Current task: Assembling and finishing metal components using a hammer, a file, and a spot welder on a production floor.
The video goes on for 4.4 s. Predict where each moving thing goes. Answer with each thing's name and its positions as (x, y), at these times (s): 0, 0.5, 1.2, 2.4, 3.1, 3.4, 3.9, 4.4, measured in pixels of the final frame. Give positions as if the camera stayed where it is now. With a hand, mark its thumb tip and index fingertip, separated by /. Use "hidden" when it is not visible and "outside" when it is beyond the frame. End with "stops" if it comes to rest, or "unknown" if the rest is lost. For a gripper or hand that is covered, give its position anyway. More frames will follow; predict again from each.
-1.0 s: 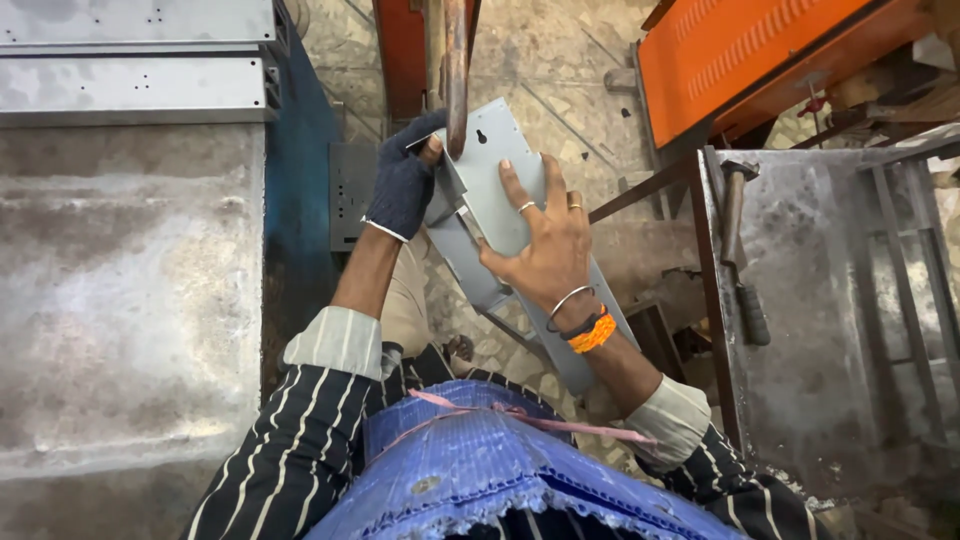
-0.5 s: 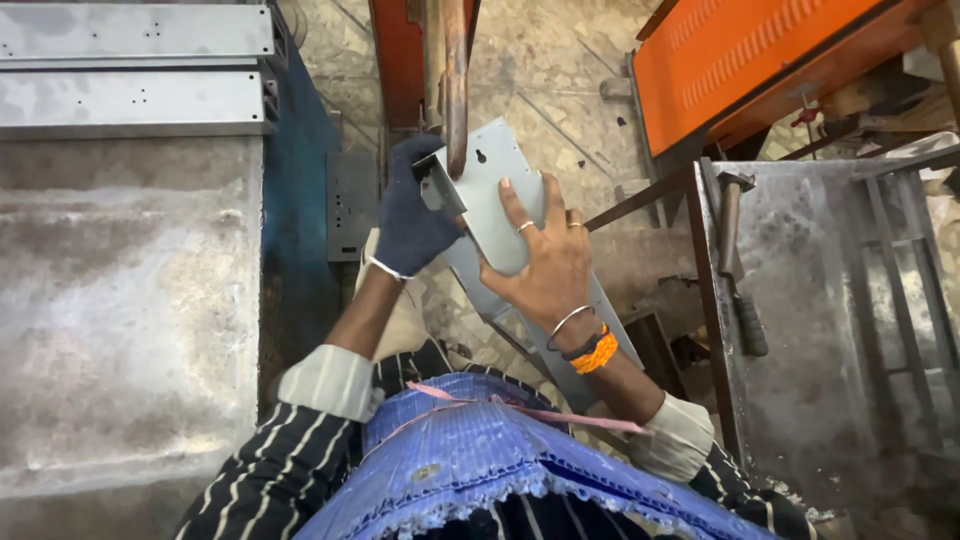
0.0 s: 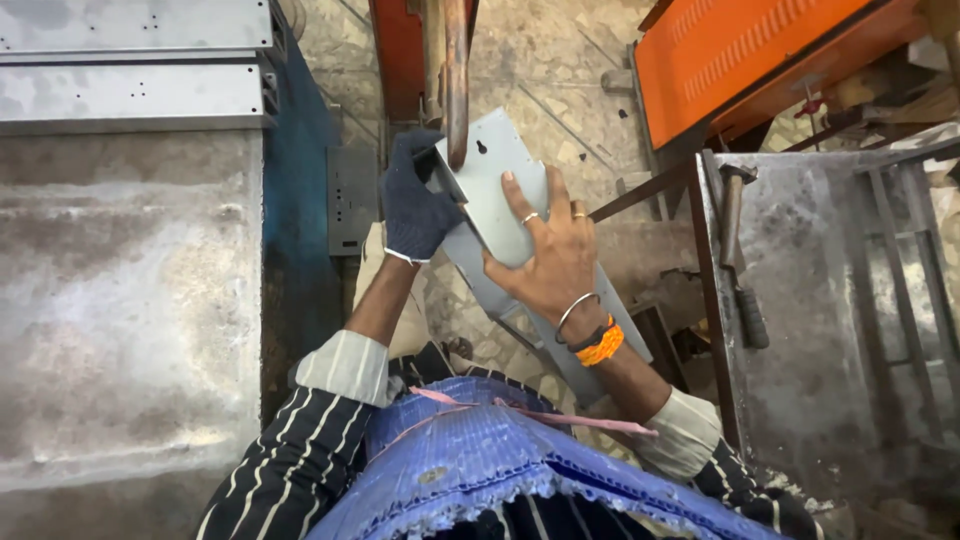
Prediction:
grey sheet metal housing: (531, 258) (529, 254) (521, 232) (552, 207) (549, 216) (538, 237) (555, 273) (567, 313)
left hand: (468, 196)/(436, 143) (470, 186)/(432, 144) (453, 156)/(416, 112) (480, 195)/(423, 147) (486, 187)/(438, 124) (489, 189)/(463, 119) (491, 222)/(486, 154) (457, 252)/(455, 232)
right hand: (487, 256)/(503, 173) (487, 256)/(499, 174) (477, 229)/(488, 142) (521, 229)/(494, 152) (511, 235)/(507, 153) (494, 233)/(548, 141) (515, 247)/(614, 162) (518, 293)/(588, 197)

